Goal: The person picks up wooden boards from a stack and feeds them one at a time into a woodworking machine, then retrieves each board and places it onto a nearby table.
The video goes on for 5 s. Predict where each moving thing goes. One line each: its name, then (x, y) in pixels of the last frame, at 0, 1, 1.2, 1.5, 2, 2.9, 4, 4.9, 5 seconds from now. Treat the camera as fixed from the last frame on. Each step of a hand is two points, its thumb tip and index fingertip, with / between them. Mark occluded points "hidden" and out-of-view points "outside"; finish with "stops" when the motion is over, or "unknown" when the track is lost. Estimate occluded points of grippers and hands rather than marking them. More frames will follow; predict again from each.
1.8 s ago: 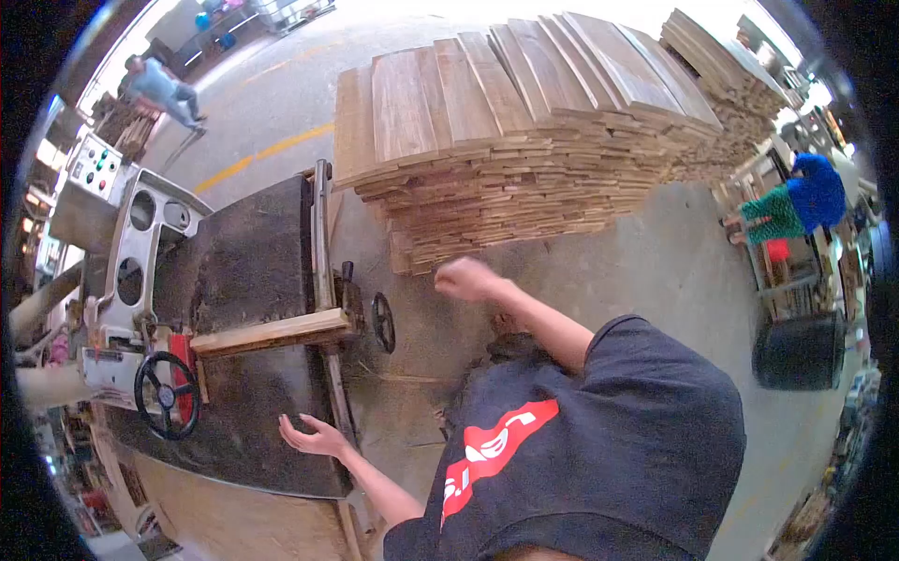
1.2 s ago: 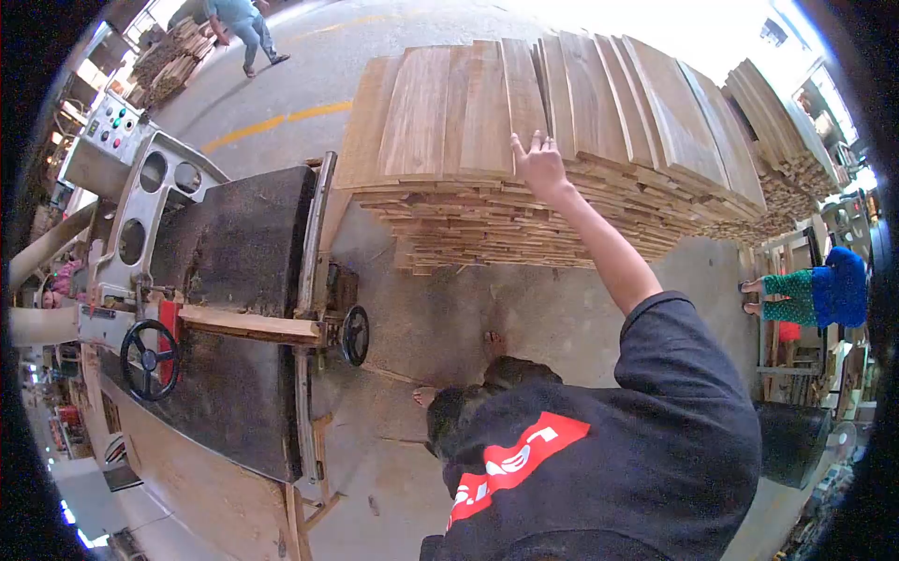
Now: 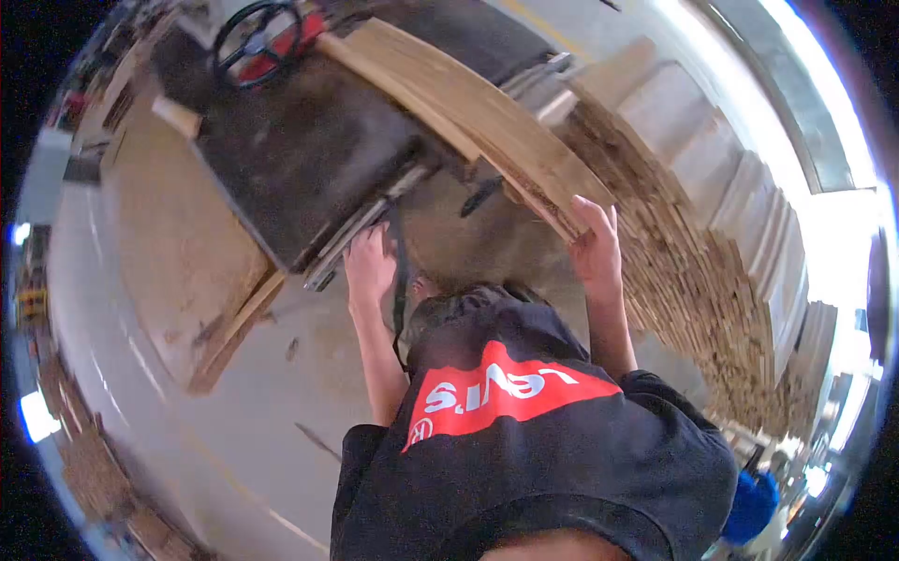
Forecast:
medium-width brown wooden board: (478, 115) (366, 93) (363, 85) (343, 79) (312, 72) (302, 56) hidden hidden hidden
narrow wooden strip: (176, 115) (176, 115) (176, 115) (176, 115) (176, 115) (241, 123) (357, 140) (347, 84) (345, 86)
left hand: (391, 237)/(383, 227) (423, 165)/(381, 143) (418, 155)/(380, 136) (399, 138)/(362, 121) (233, 119)/(229, 114) (293, 175)/(254, 167) (376, 186)/(409, 162) (426, 142)/(386, 124) (415, 129)/(377, 115)
right hand: (579, 200)/(577, 185) (441, 171)/(422, 177) (439, 167)/(419, 174) (422, 158)/(422, 177) (381, 118)/(381, 133) (341, 85)/(337, 100) (463, 212)/(444, 179) (426, 165)/(421, 179) (417, 157)/(414, 168)

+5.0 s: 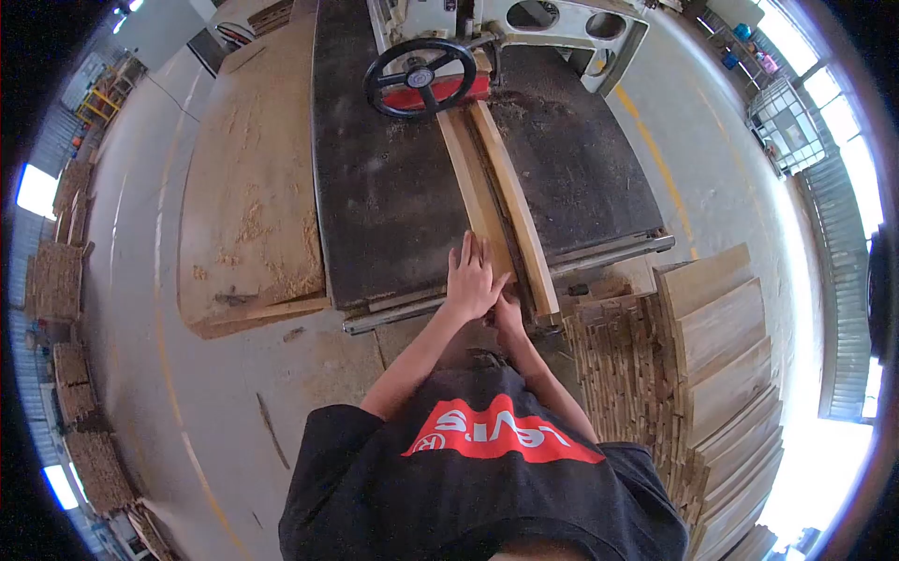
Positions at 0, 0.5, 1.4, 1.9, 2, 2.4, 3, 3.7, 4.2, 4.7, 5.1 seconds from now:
narrow wooden strip: (471, 189) (463, 151) (474, 145) hidden hidden hidden hidden hidden hidden hidden hidden
wide wooden board: (722, 327) (722, 327) (722, 327) (731, 318) (731, 318) (750, 345) (621, 290) (490, 261) (468, 221) (448, 191) (441, 169)
left hand: (506, 273)/(482, 238) (487, 203)/(469, 202) (484, 227)/(454, 199) (483, 224)/(460, 199) (482, 226)/(461, 200) (481, 222)/(464, 199) (564, 389)/(557, 306) (501, 372)/(466, 316) (476, 333)/(451, 282) (456, 270)/(430, 219) (388, 171)/(381, 167)
right hand: (494, 284)/(485, 288) (467, 221)/(459, 228) (665, 341)/(700, 337) (693, 323)/(693, 302) (691, 321)/(691, 301) (748, 381)/(758, 374) (681, 393)/(687, 354) (540, 353)/(530, 341) (510, 318)/(496, 316) (482, 253)/(476, 269) (470, 214)/(462, 229)

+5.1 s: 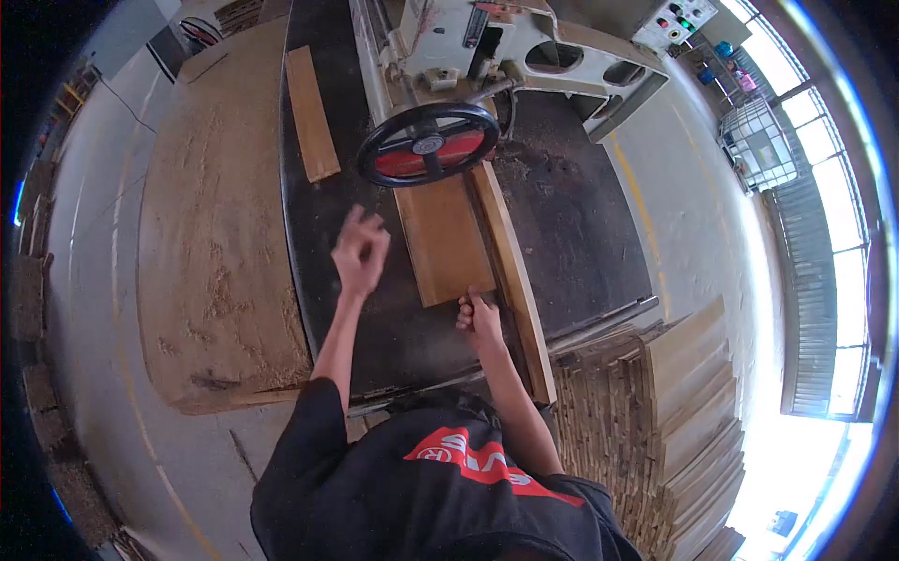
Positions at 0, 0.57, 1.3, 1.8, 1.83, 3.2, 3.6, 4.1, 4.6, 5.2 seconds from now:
wide wooden board: (441, 229) (435, 205) hidden hidden hidden hidden hidden hidden hidden hidden
narrow wooden strip: (310, 114) (320, 129) (454, 348) (477, 373) (477, 373) (488, 307) (479, 285) (474, 247) (476, 217) (479, 205)
left hand: (388, 239)/(380, 232) (342, 201)/(322, 197) (444, 386)/(472, 369) (462, 400)/(480, 387) (462, 400)/(480, 387) (513, 393)/(494, 354) (524, 396)/(493, 360) (514, 332)/(470, 290) (508, 249)/(467, 230) (491, 321)/(485, 291)
right hand: (472, 286)/(462, 302) (457, 332)/(442, 327) (488, 418)/(499, 382) (504, 440)/(519, 405) (504, 440)/(519, 405) (501, 400)/(488, 402) (495, 390)/(486, 391) (478, 323)/(466, 333) (455, 260)/(450, 272) (647, 424)/(643, 426)

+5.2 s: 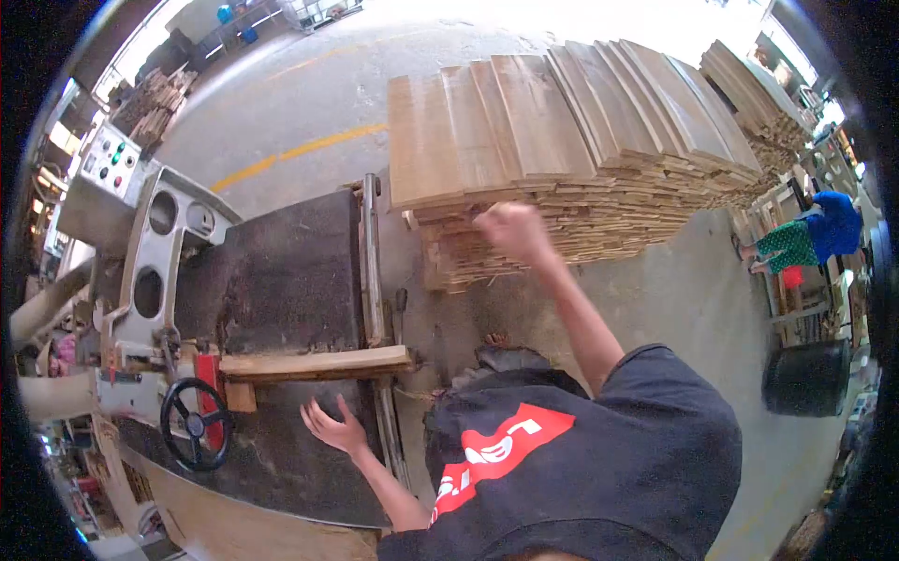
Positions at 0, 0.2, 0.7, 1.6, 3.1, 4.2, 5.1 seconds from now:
wide wooden board: (542, 115) (542, 115) (545, 116) (568, 135) (312, 450) (248, 442) (214, 485)
left hand: (336, 396)/(311, 397) (351, 387)/(323, 387) (341, 388)/(317, 391) (327, 394)/(310, 396) (431, 431)/(366, 463) (342, 434)/(292, 442) (277, 512)/(271, 533)
right hand: (478, 220)/(488, 218) (559, 177)/(579, 154) (529, 165)/(516, 152) (645, 144)/(638, 138) (413, 384)/(410, 387) (331, 390)/(341, 399) (283, 418)/(292, 419)

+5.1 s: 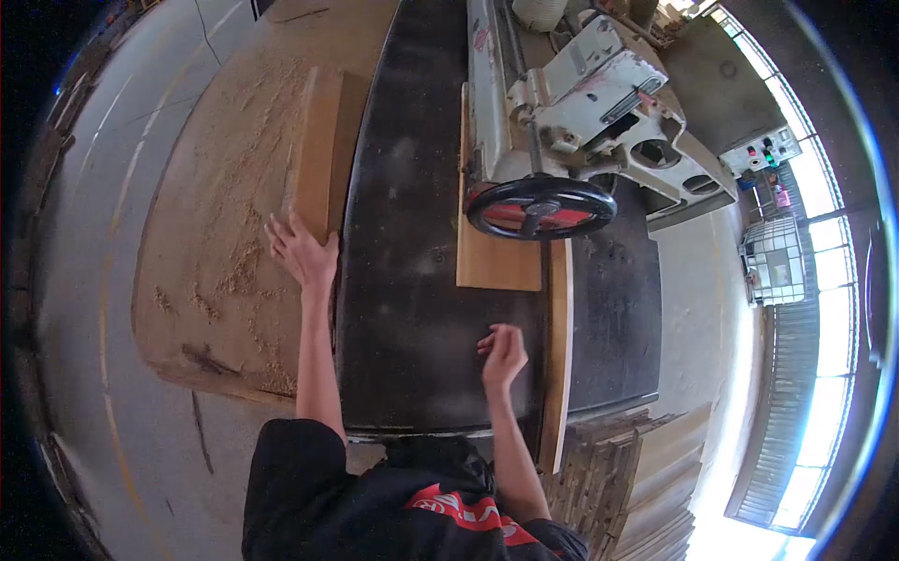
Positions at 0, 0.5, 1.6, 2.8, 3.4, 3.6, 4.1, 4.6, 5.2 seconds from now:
narrow wooden plank: (317, 154) (325, 276) (507, 491) (537, 371) (564, 336) (576, 335) (595, 345) (595, 345) hidden
left hand: (328, 231)/(289, 209) (306, 326)/(350, 298) (450, 489)/(485, 469) (517, 453)/(500, 405) (517, 386)/(500, 346) (526, 358)/(505, 330) (511, 406)/(517, 365) (508, 405)/(515, 376) (509, 402)/(514, 376)
right hand: (504, 325)/(493, 328) (481, 363)/(473, 359) (487, 513)/(516, 483) (487, 429)/(479, 424) (498, 368)/(485, 371) (495, 330)/(483, 336) (522, 469)/(513, 460) (604, 529)/(614, 531) (625, 513)/(637, 501)

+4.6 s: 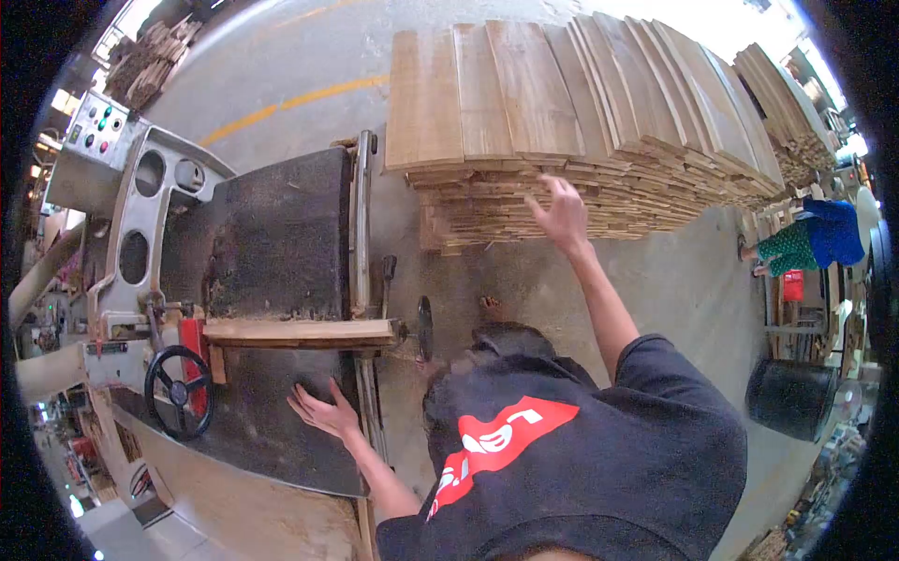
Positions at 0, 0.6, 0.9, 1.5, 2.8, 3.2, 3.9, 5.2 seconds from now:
wide wooden board with knot: (534, 87) (536, 87) (544, 76) (628, 127) (321, 470) (314, 447) (272, 421) (226, 408)
left hand: (328, 381)/(296, 384) (327, 378)/(299, 382) (326, 380)/(298, 383) (327, 379)/(298, 382) (454, 435)/(372, 478) (435, 437)/(366, 468) (383, 423)/(321, 441) (227, 482)/(224, 506)
right hand: (530, 200)/(541, 178) (527, 148)/(508, 133) (554, 140)/(564, 112) (725, 178)/(713, 167) (407, 401)/(406, 387) (417, 399)/(418, 396) (365, 386)/(384, 395) (256, 389)/(274, 393)

